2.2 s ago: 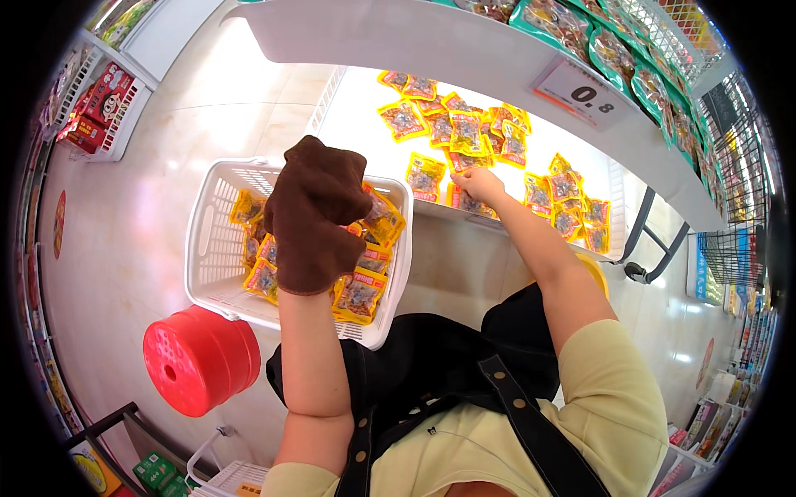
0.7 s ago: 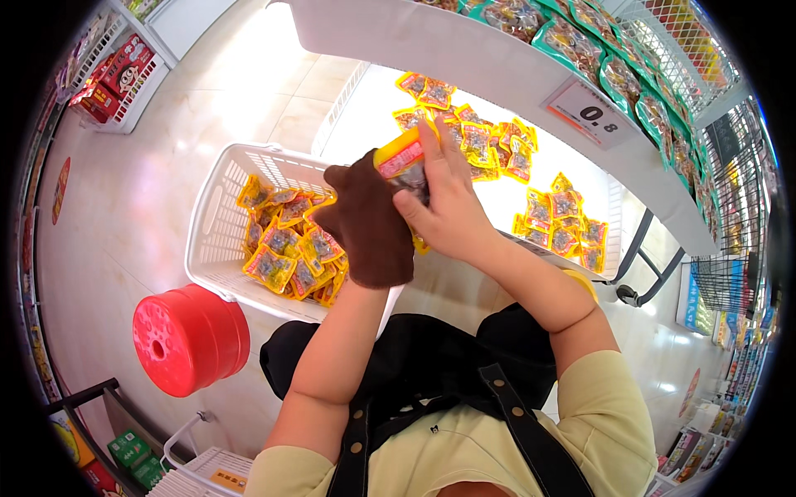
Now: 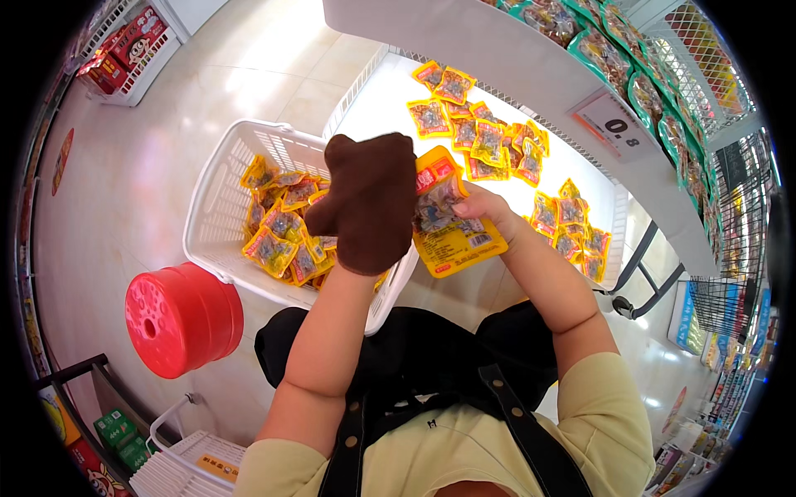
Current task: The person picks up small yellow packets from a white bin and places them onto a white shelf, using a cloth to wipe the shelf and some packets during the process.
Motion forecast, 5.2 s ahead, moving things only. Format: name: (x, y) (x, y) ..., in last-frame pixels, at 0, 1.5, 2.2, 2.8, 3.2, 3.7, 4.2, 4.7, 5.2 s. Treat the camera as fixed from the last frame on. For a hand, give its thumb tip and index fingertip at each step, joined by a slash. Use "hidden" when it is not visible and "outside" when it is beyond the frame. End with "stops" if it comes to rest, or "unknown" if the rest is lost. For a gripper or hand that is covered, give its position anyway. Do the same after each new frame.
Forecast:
brown cloth: (368, 199) (278, 190) (412, 206) (380, 178) (328, 174) (303, 157) (299, 157) (334, 175) (399, 207)
bunch of yellow snack packets: (450, 214) (375, 253) hidden hidden hidden hidden hidden hidden hidden
yellow snack packet: (450, 169) (450, 169) (420, 142) (412, 164) (403, 184) (383, 180) (383, 234) (383, 234) hidden
pair of yellow snack packets: (545, 214) (545, 214) (545, 214) (545, 214) (545, 214) (545, 214) (545, 214) (539, 209) (491, 161)
left hand: (414, 185)/(401, 147) (268, 137)/(296, 141) (428, 180)/(413, 166) (401, 160)/(387, 148) (401, 190)/(376, 151) (322, 127)/(331, 145) (333, 152)/(312, 144) (376, 199)/(385, 157) (453, 197)/(445, 177)
right hand: (464, 199)/(420, 188) (465, 166)/(489, 162) (444, 163)/(440, 156) (439, 222)/(424, 192) (451, 203)/(426, 192) (383, 218)/(379, 206) (524, 218)/(547, 210) (518, 227)/(543, 214) (491, 183)/(486, 167)

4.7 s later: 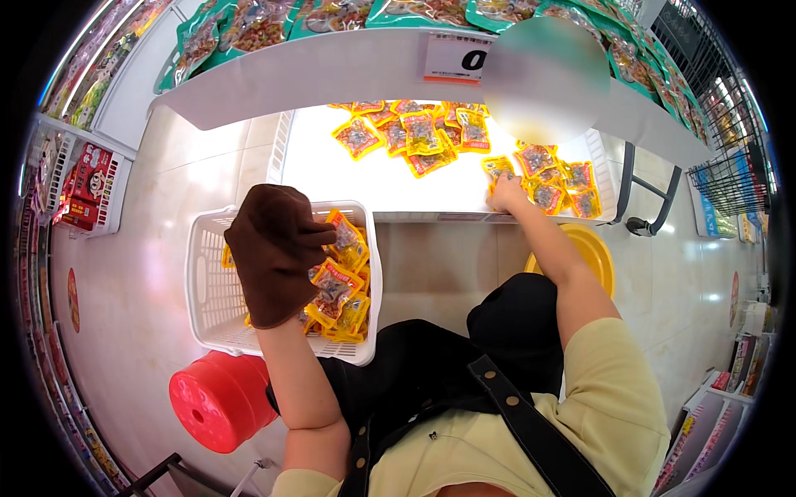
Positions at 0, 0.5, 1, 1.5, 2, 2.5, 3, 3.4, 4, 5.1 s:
brown cloth: (276, 252) (347, 249) (325, 243) (327, 243) (301, 251) (331, 245) (191, 277) (245, 254) (276, 257) (300, 268)
pair of yellow snack packets: (500, 176) (367, 198) (300, 248) (295, 292) (297, 308) (351, 293) (328, 266) (332, 279) (332, 279) hidden
bunch of yellow snack packets: (546, 195) (546, 195) (546, 195) (546, 195) (546, 195) (546, 195) (546, 195) (537, 190) (491, 174) (329, 252)
left hand: (323, 253)/(310, 216) (391, 218)/(374, 204) (350, 206)/(326, 194) (344, 213)/(323, 193) (349, 210)/(342, 195) (365, 217)/(365, 200) (189, 236)/(206, 250) (282, 235)/(274, 217) (329, 247)/(307, 211) (365, 246)/(334, 227)
right hand: (497, 197)/(517, 173) (430, 182)/(421, 167) (406, 219)/(394, 205) (413, 257)/(408, 249) (425, 242)/(404, 218) (398, 216)/(397, 196) (348, 253)/(349, 229) (536, 182)/(557, 168) (526, 171)/(530, 171) (388, 252)/(366, 239)

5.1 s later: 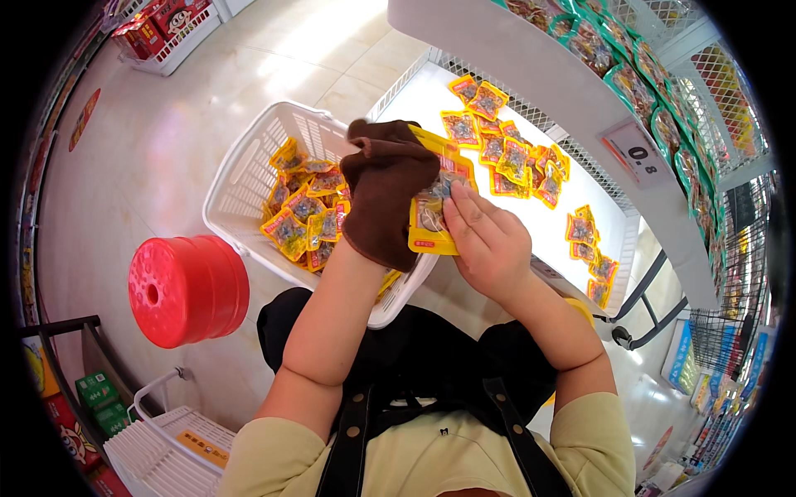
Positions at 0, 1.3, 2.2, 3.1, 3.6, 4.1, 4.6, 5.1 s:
brown cloth: (386, 193) (395, 207) (373, 188) (267, 154) (303, 181) (341, 177) (410, 232) (403, 229)
smartphone: hidden hidden hidden hidden hidden (452, 395) (475, 213) (462, 224)
bunch of yellow snack packets: (440, 193) (467, 194) (409, 212) (387, 243) stops
left hand: (458, 210)/(446, 177) (438, 201)/(429, 159) (405, 154)/(393, 161) (222, 130)/(274, 125) (287, 130)/(336, 133) (337, 130)/(381, 134) (428, 163)/(473, 160) (444, 175)/(485, 177)
right hand: (468, 228)/(462, 205) (499, 191)/(497, 194) (444, 255)/(448, 246) (514, 212)/(510, 191) (452, 407)/(444, 401) (497, 399)/(495, 391) (497, 288)/(529, 220) (494, 261)/(508, 212)

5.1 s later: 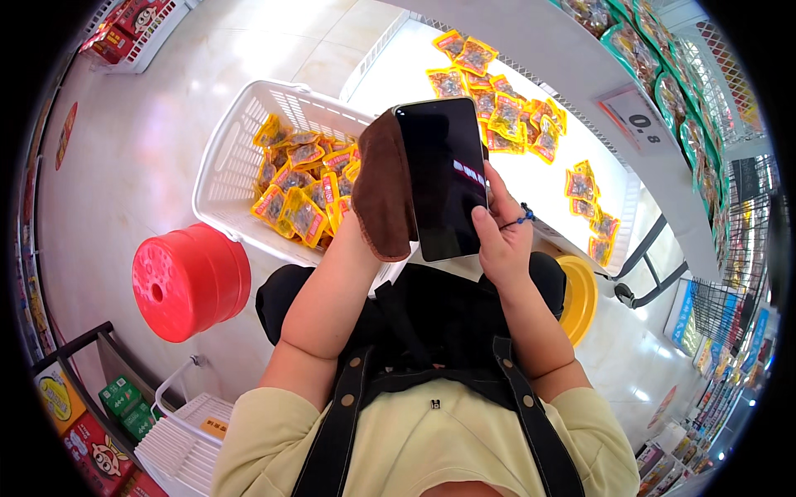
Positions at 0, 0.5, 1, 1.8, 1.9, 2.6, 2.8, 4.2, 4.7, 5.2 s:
brown cloth: (382, 186) (383, 182) (345, 165) (284, 139) (288, 137) (305, 139) (310, 139) (447, 192) (494, 183) (474, 195)
smartphone: (444, 178) (454, 180) (455, 182) (460, 355) (456, 370) hidden hidden hidden hidden hidden
bunch of yellow snack packets: (582, 186) (582, 186) (582, 186) (582, 186) (582, 186) (582, 186) (582, 186) (563, 179) (546, 174) (524, 168)
right hand: (480, 214)/(495, 164) (503, 217)/(501, 167) (503, 221)/(509, 168) (510, 367)/(494, 352) (497, 389)/(480, 377) (437, 370)/(440, 365) (425, 368)/(428, 359) (563, 199)/(569, 172) (542, 200)/(542, 186) (525, 183)/(525, 163)

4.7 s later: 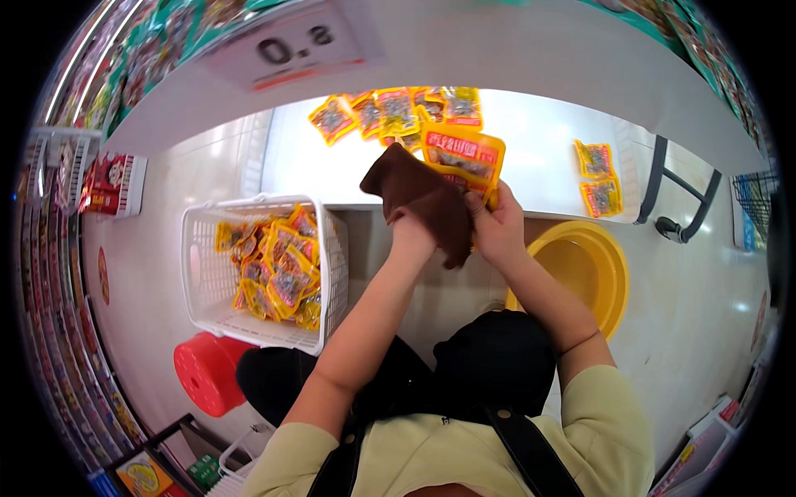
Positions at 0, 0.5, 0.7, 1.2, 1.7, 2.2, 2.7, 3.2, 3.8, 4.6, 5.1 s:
brown cloth: (423, 199) (380, 236) (332, 286) (259, 278) (279, 269) (184, 295) (176, 288) (235, 263) (334, 236) (354, 226) (329, 212)
bunch of yellow snack packets: (463, 162) (403, 183) (334, 227) (267, 212) (268, 246) (308, 303) stops
pair of yellow snack packets: (598, 179) (598, 179) (598, 179) (598, 179) (598, 179) (598, 179) (585, 163) (561, 136) (340, 257) (308, 219) (290, 259)
left hand: (452, 192)/(445, 181) (390, 187)/(395, 175) (337, 218)/(357, 195) (268, 243)/(255, 213) (250, 249)/(262, 228) (215, 257)/(225, 238) (247, 229)/(258, 220) (376, 180)/(380, 177) (306, 207)/(324, 196) (340, 195)/(351, 188) (327, 199)/(325, 189)
right hand: (478, 191)/(478, 171) (431, 191)/(429, 166) (362, 203)/(354, 186) (294, 179)/(292, 164) (284, 239)/(290, 228) (349, 199)/(343, 165) (568, 198)/(587, 155) (587, 139)/(585, 137) (406, 227)/(408, 223) (377, 227)/(349, 195) (369, 258)/(336, 261)

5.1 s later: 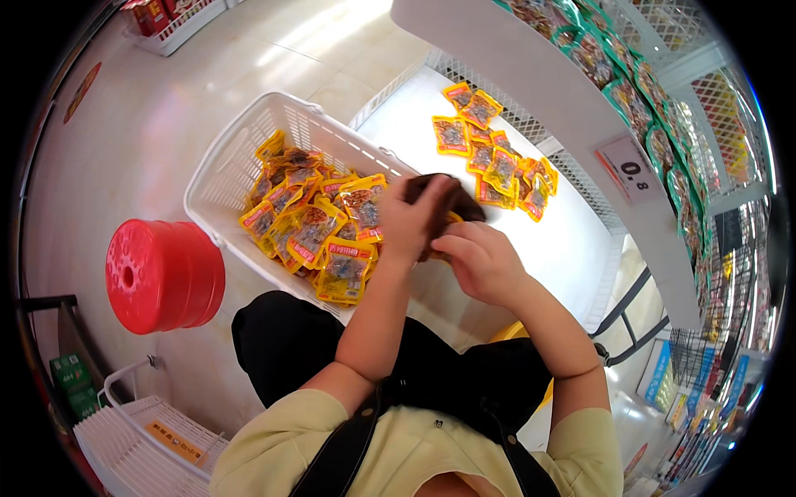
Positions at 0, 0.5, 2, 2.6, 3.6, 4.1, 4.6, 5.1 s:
brown cloth: (445, 201) (224, 214) (375, 227) (333, 175) (240, 227) (200, 254) (269, 225) (409, 215)
pair of yellow snack packets: (450, 221) (362, 172) hidden hidden hidden hidden hidden hidden
bunch of yellow snack packets: (499, 176) (499, 176) (399, 218) (382, 204) (302, 214) (306, 224) hidden hidden
bunch of yellow snack packets: hidden hidden (536, 192) (536, 192) (536, 192) (536, 192) (528, 186) (525, 212)
left hand: (459, 192)/(452, 182) (209, 192)/(233, 182) (406, 191)/(403, 187) (336, 160)/(350, 150) unknown
right hand: (462, 259)/(445, 246) (378, 200)/(381, 165) (416, 249)/(425, 245) (422, 206)/(410, 189) (338, 212)/(339, 196) (487, 167)/(511, 153) (504, 181)/(508, 172) (467, 201)/(460, 179)

